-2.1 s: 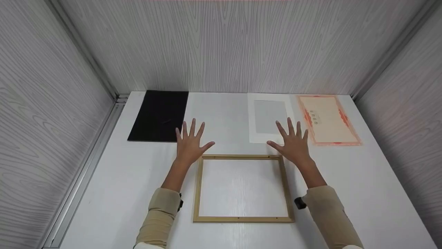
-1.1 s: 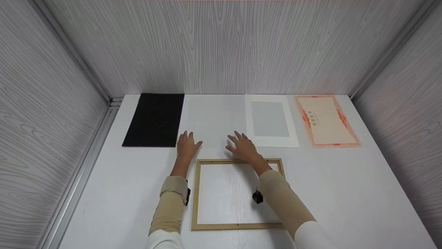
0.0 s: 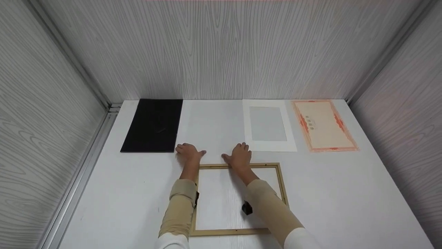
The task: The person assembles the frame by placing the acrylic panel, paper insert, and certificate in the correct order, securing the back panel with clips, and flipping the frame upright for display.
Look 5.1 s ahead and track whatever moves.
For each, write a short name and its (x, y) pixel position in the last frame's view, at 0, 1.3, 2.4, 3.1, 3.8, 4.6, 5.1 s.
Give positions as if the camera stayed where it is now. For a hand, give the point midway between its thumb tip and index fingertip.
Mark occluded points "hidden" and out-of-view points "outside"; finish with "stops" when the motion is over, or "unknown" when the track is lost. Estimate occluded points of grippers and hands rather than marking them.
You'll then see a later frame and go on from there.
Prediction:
clear acrylic panel: (213, 124) (216, 125) (215, 126) (222, 137) (234, 148) (240, 173) (240, 188)
left hand: (191, 145) (194, 146) (191, 139) (200, 150) (200, 147) (189, 153) (190, 172)
right hand: (227, 148) (230, 149) (234, 147) (249, 143) (267, 149) (285, 160) (284, 161)

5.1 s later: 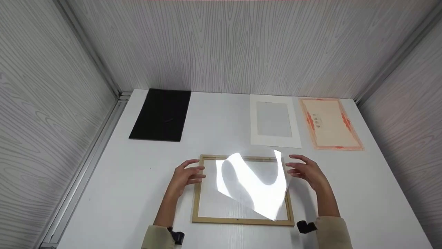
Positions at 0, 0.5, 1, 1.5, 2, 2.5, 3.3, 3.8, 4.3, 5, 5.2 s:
gold wooden picture frame: (243, 189) (243, 189) (243, 189) (243, 189) (243, 189) (243, 189) (244, 180) (244, 174) stops
clear acrylic panel: (244, 179) (242, 182) (242, 188) (242, 189) (242, 189) (242, 189) (244, 179) (244, 174) stops
left hand: (196, 161) (196, 183) (197, 194) (199, 198) (198, 198) (200, 199) (207, 194) (210, 177) (211, 171) (204, 171) (202, 168)
right hand: (288, 156) (285, 161) (280, 169) (281, 171) (280, 173) (280, 175) (275, 185) (274, 178) stops

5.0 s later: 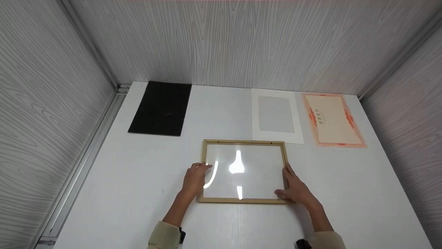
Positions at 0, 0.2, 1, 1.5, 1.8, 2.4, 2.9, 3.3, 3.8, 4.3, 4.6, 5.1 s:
white paper mat insert: (276, 115) (276, 115) (276, 115) (276, 115) (276, 115) (276, 115) (277, 113) (281, 111) (282, 114) (274, 120) (269, 127) (262, 135)
left hand: (205, 166) (203, 164) (209, 181) (207, 183) unknown
right hand: (275, 175) (275, 175) (276, 173) (300, 141) (299, 138) (297, 138) (299, 134) (307, 128) (314, 130) (313, 133) (310, 135) (305, 137)

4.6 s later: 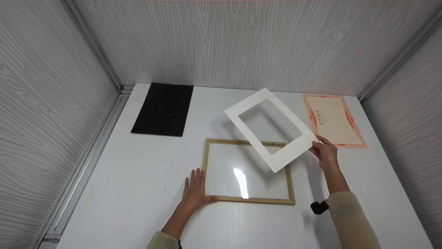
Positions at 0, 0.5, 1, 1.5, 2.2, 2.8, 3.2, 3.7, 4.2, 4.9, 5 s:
white paper mat insert: (270, 127) (263, 135) (255, 146) (252, 155) (247, 163) stops
right hand: (310, 135) (305, 137) (297, 136) (291, 138) (280, 139) (280, 140) (280, 140) (277, 144) (276, 173) (280, 177) (280, 177)

